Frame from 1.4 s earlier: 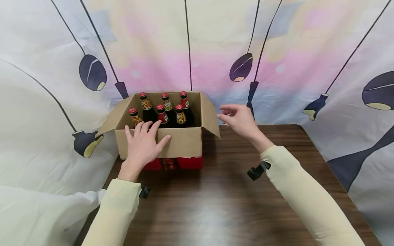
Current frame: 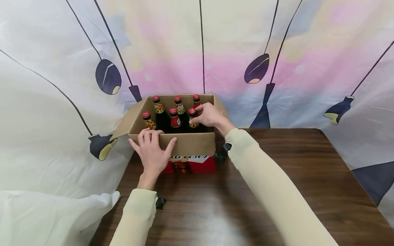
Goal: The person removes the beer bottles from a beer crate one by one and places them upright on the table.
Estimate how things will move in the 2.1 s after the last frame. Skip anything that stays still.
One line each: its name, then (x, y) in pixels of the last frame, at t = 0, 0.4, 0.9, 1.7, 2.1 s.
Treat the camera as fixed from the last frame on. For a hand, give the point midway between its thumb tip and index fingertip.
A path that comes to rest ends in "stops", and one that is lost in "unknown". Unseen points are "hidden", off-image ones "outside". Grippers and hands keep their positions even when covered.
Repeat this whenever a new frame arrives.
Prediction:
green beer bottle with gold neck label: (194, 124) (194, 126) (195, 127) (204, 117) (208, 98)
right hand: (186, 115) (186, 119) (187, 118) (192, 94) (198, 59)

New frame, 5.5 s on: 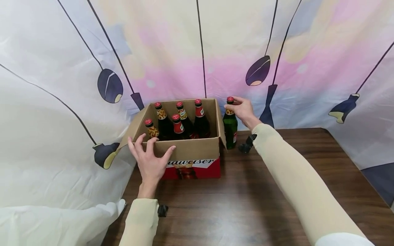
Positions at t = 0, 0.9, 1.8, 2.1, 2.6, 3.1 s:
green beer bottle with red neck label: (179, 131) (179, 131) (178, 131) (179, 130) (180, 127) (185, 118)
right hand: (223, 99) (182, 107) (170, 121) (170, 120) (166, 110) (168, 90)

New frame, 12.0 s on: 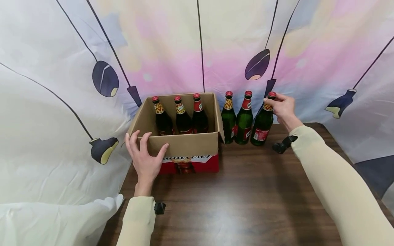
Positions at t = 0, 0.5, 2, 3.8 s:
right hand: (262, 95) (260, 95) (192, 93) unknown

